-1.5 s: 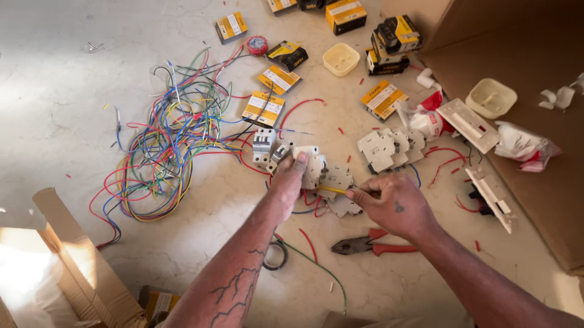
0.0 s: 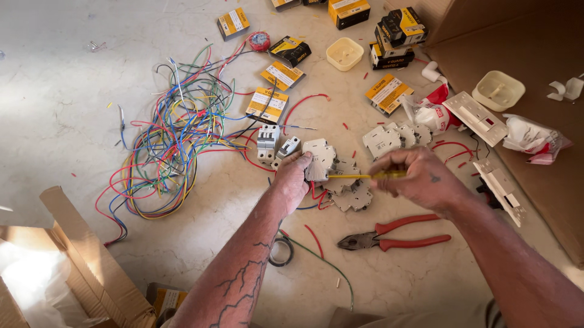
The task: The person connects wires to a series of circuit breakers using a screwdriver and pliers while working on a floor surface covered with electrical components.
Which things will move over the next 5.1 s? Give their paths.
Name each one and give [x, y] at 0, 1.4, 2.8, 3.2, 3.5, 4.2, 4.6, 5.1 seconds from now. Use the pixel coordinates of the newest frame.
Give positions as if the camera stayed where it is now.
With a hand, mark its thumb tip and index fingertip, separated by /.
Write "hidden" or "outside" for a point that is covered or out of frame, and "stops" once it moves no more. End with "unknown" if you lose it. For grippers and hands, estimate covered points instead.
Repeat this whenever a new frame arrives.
yellow screwdriver: [367, 176] [361, 180] [352, 172] [365, 171] [340, 169] [349, 166] [359, 158] [351, 171]
white single-pole circuit breaker: [318, 159] [321, 160] [338, 151] [303, 129] [323, 142] [316, 148] [324, 151] [324, 151]
red jumper wire: [319, 195] [319, 195] [319, 195] [319, 195] [319, 195] [339, 191] [346, 183] [343, 181]
left hand: [311, 150]/[320, 149] [313, 151]/[322, 151] [325, 147]/[323, 143] [296, 126]/[295, 120] [319, 145]/[307, 129] [328, 173]/[326, 164] [343, 188]/[347, 183] [342, 187]/[340, 182]
right hand: [369, 186]/[369, 177] [374, 176]/[376, 187] [343, 199]/[352, 166] [369, 189]/[368, 167] [331, 192]/[337, 179] [345, 189]/[351, 185] [357, 181]/[358, 183] [361, 183]/[353, 174]

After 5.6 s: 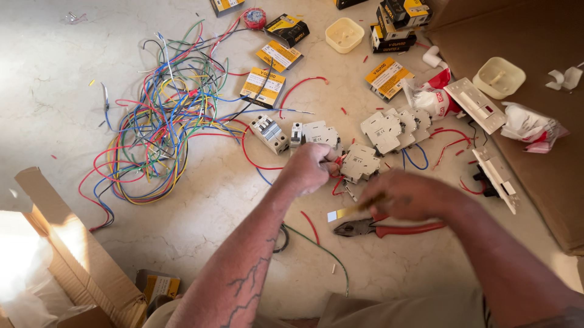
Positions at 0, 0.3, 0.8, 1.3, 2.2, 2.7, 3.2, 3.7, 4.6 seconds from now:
red-handled pliers: [376, 226] [376, 226] [391, 227] [422, 184] [392, 148] [399, 172] [413, 167] [402, 160] [399, 206]
red jumper wire: [339, 163] [340, 161] [343, 160] [344, 162] [341, 165] [343, 169] [343, 173] [346, 174] [348, 181]
left hand: [336, 168]/[336, 163] [337, 168]/[335, 165] [343, 165]/[335, 164] [346, 166]/[334, 167] [342, 170]/[333, 170] [337, 176]/[340, 168] [337, 182]/[338, 173] [339, 183]/[338, 177] [342, 189]/[345, 180]
right hand: [369, 211]/[358, 202] [376, 225]/[357, 198] [422, 237]/[414, 215] [428, 203]/[418, 205] [424, 139]/[414, 110] [405, 188]/[435, 179] [435, 188]/[429, 165] [434, 168]/[424, 126] [406, 214]/[431, 232]

